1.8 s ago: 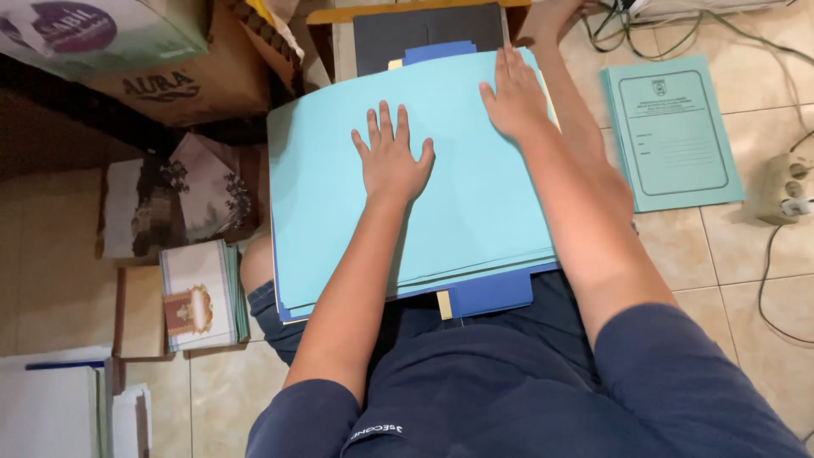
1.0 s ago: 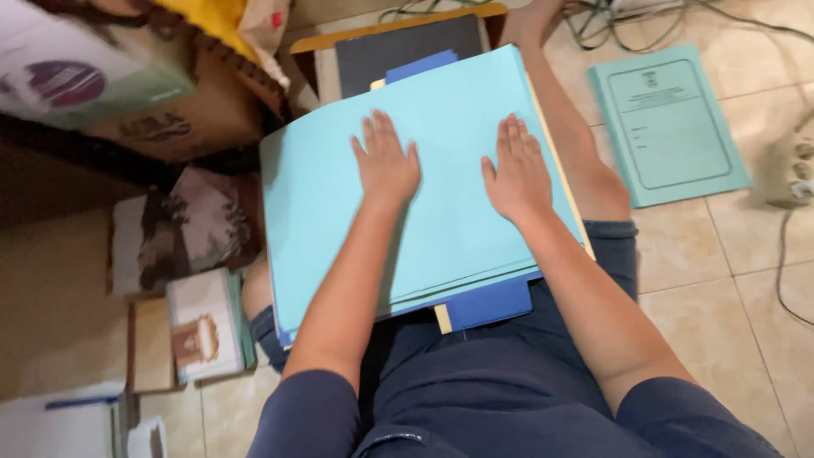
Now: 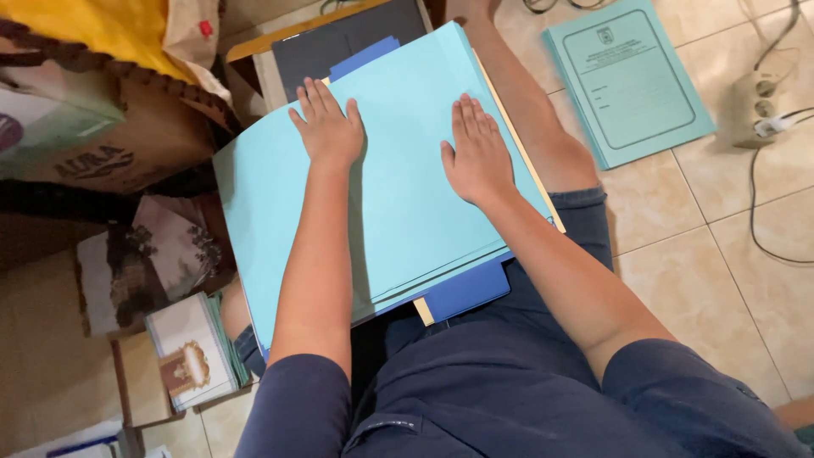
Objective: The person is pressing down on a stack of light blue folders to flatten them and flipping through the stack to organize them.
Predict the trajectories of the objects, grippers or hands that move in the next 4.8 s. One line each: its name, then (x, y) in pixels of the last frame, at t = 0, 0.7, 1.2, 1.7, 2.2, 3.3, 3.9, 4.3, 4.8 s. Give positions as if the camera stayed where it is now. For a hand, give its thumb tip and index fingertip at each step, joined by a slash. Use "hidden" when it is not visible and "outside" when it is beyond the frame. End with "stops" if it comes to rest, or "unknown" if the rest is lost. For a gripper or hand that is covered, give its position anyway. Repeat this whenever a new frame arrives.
light blue printed folder: (627, 83) (627, 83) (634, 87) (639, 94) (640, 95) (631, 104) (647, 78) (437, 139) (431, 144)
left hand: (351, 107)/(316, 87) (360, 151)/(332, 123) (360, 155)/(335, 127) (359, 156)/(336, 127) (361, 155)/(338, 126) (358, 157)/(336, 127) (362, 152)/(339, 122) (358, 147)/(341, 126) (366, 149)/(344, 121)
right hand: (447, 143)/(462, 104) (465, 198)/(480, 154) (610, 143)/(611, 130) (614, 166)/(627, 152) (616, 167)/(628, 157) (607, 180)/(617, 168) (691, 81)/(690, 79) (441, 264)/(439, 251) (525, 184)/(544, 159)

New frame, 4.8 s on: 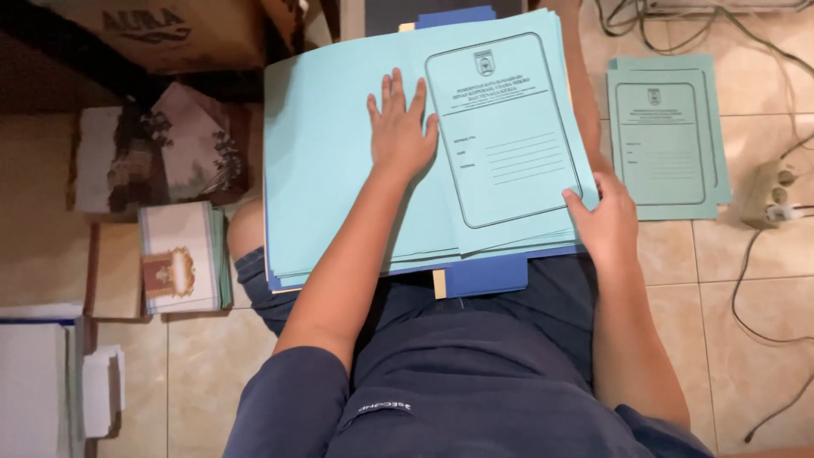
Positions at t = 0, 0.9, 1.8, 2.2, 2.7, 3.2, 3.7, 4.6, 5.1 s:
light blue printed folder: (500, 131) (480, 138) (477, 139) (486, 137) (430, 151) (436, 151) (426, 160) (436, 151) (429, 154)
left hand: (431, 117)/(417, 83) (427, 117)/(400, 82) (428, 119)/(398, 84) (430, 118)/(402, 84) (346, 103)/(333, 82) (415, 158)/(401, 127) (419, 113)/(406, 82) (444, 133)/(431, 100) (433, 125)/(422, 92)
right hand: (571, 196)/(595, 179) (557, 199)/(564, 168) (540, 199)/(546, 171) (585, 168)/(564, 150) (411, 196)/(409, 153) (432, 183)/(423, 147) (479, 153)/(486, 118) (484, 142)/(495, 109) (531, 181)/(547, 150)

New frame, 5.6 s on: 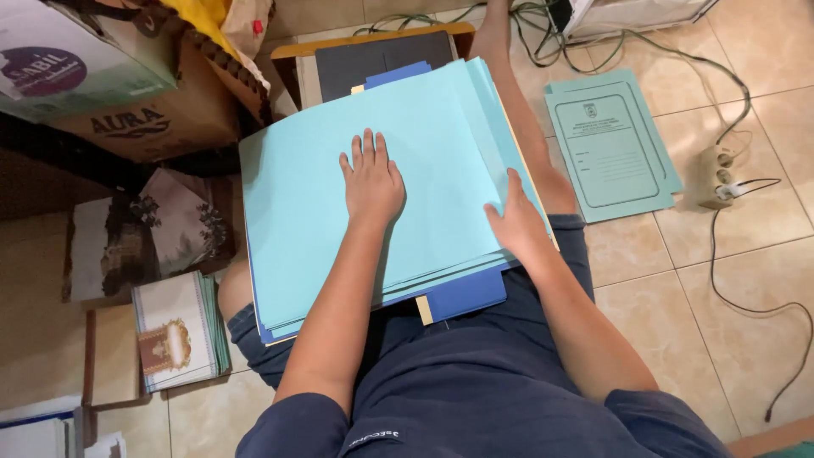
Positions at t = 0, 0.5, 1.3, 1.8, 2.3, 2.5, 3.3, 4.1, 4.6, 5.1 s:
light blue printed folder: (392, 193) (390, 194) (380, 193) (385, 195) (378, 196) (381, 194) (375, 198) (381, 192) (387, 192) (380, 186)
left hand: (390, 164)/(379, 138) (412, 169)/(382, 141) (414, 172)/(375, 136) (403, 167)/(371, 138) (400, 167)/(369, 138) (399, 165)/(369, 139) (398, 167)/(369, 141) (398, 166)/(365, 138) (424, 215)/(407, 179) (364, 133)/(343, 107)
right hand: (491, 203)/(512, 169) (485, 179)/(495, 158) (439, 104)/(453, 69) (473, 175)/(481, 142) (445, 94)/(448, 68) (463, 140)/(467, 111) (442, 102)/(446, 77) (440, 100)/(445, 73) (453, 131)/(464, 101) (445, 134)/(459, 104)

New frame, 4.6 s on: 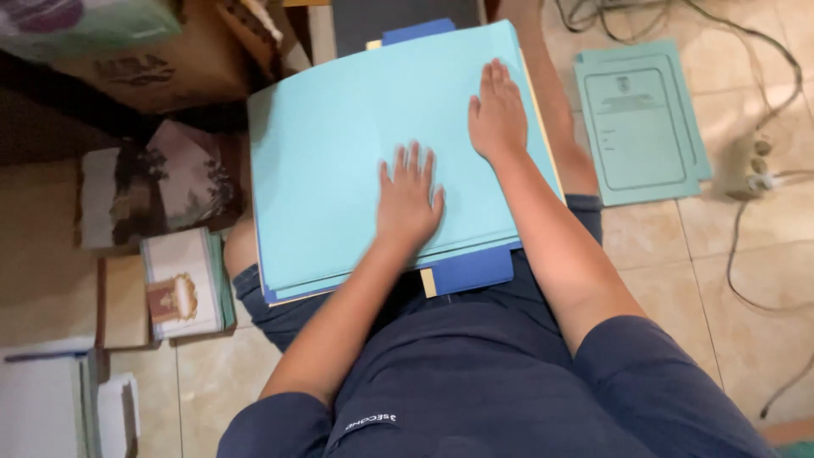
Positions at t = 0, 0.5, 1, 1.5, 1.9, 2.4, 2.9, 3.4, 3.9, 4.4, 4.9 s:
light blue printed folder: (401, 159) (394, 148) (404, 158) (383, 147) (388, 147) (384, 144) (392, 139) (417, 142) (409, 141) stops
light blue printed folder: (633, 127) (633, 127) (633, 127) (633, 127) (633, 127) (633, 127) (633, 127) (633, 127) (633, 127) (645, 122) (639, 103)
left hand: (438, 185)/(423, 145) (379, 93)/(358, 63) (395, 127)/(381, 101) (393, 125)/(373, 94) (390, 122)/(372, 93) (392, 123)/(373, 92) (393, 107)/(371, 78) (415, 114)/(396, 84) (426, 152)/(415, 123) (395, 133)/(400, 122) (385, 132)/(393, 117)
right hand: (476, 94)/(490, 61) (467, 98)/(485, 64) (477, 138)/(499, 107) (459, 67)/(489, 33) (482, 120)/(502, 82) (464, 66)/(481, 29) (484, 131)/(498, 92) (493, 143)/(507, 106) (487, 122)/(495, 86) (609, 185)/(623, 168) (660, 152)/(657, 150)

